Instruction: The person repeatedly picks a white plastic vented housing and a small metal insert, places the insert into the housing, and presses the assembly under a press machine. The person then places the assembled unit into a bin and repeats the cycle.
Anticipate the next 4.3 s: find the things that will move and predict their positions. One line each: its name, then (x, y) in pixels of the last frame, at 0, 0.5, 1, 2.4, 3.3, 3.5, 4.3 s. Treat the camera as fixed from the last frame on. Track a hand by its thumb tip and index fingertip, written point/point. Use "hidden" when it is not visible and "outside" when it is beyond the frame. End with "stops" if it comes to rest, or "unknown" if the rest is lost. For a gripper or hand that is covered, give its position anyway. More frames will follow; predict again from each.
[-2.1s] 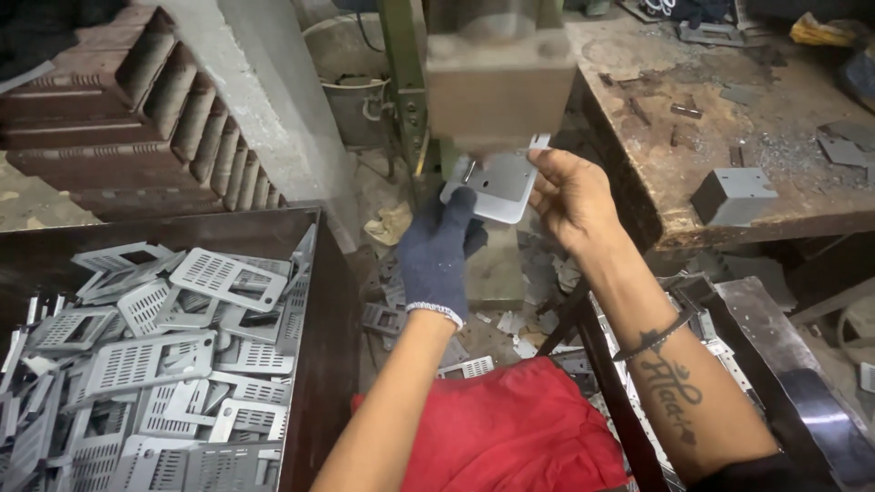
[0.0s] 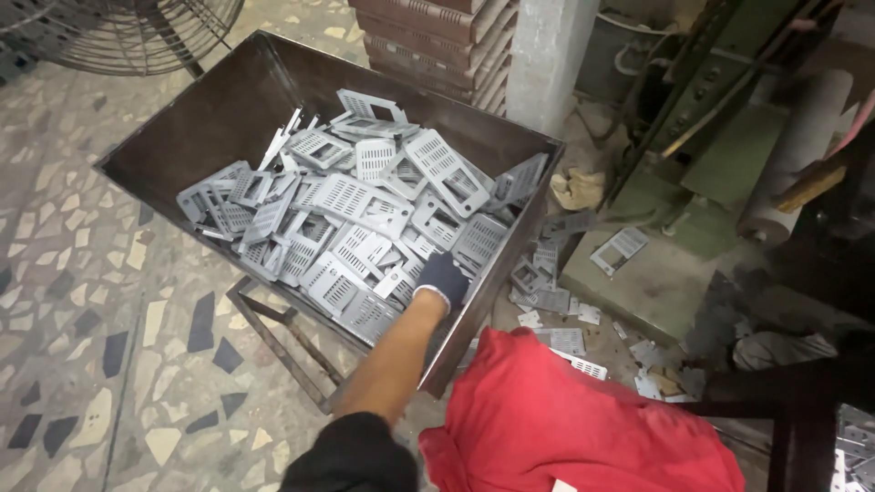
white vented housing: hidden (415, 213) (605, 252) (672, 304) (696, 307) (689, 284) (722, 271)
small metal hinge insert: hidden hidden hidden outside (717, 354) (715, 323) (759, 312)
left hand: (461, 277)/(460, 273) (388, 229)/(398, 214) (533, 310)/(550, 307) (661, 345)/(676, 310) (685, 357)/(696, 323) (677, 328)/(682, 295) (685, 305)/(699, 306)

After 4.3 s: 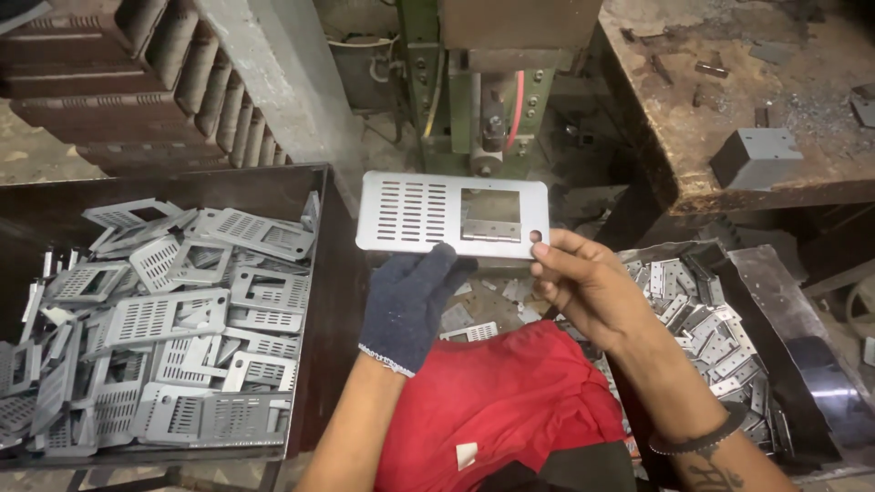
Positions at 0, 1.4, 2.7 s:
white vented housing: (453, 215) (472, 91) (489, 246)
small metal hinge insert: (491, 231) (500, 112) (531, 290)
left hand: (440, 255)/(451, 250) (454, 106)/(459, 102) (466, 278)/(457, 242)
right hand: (541, 248)/(535, 246) (555, 118)/(557, 119) (577, 281)/(565, 264)

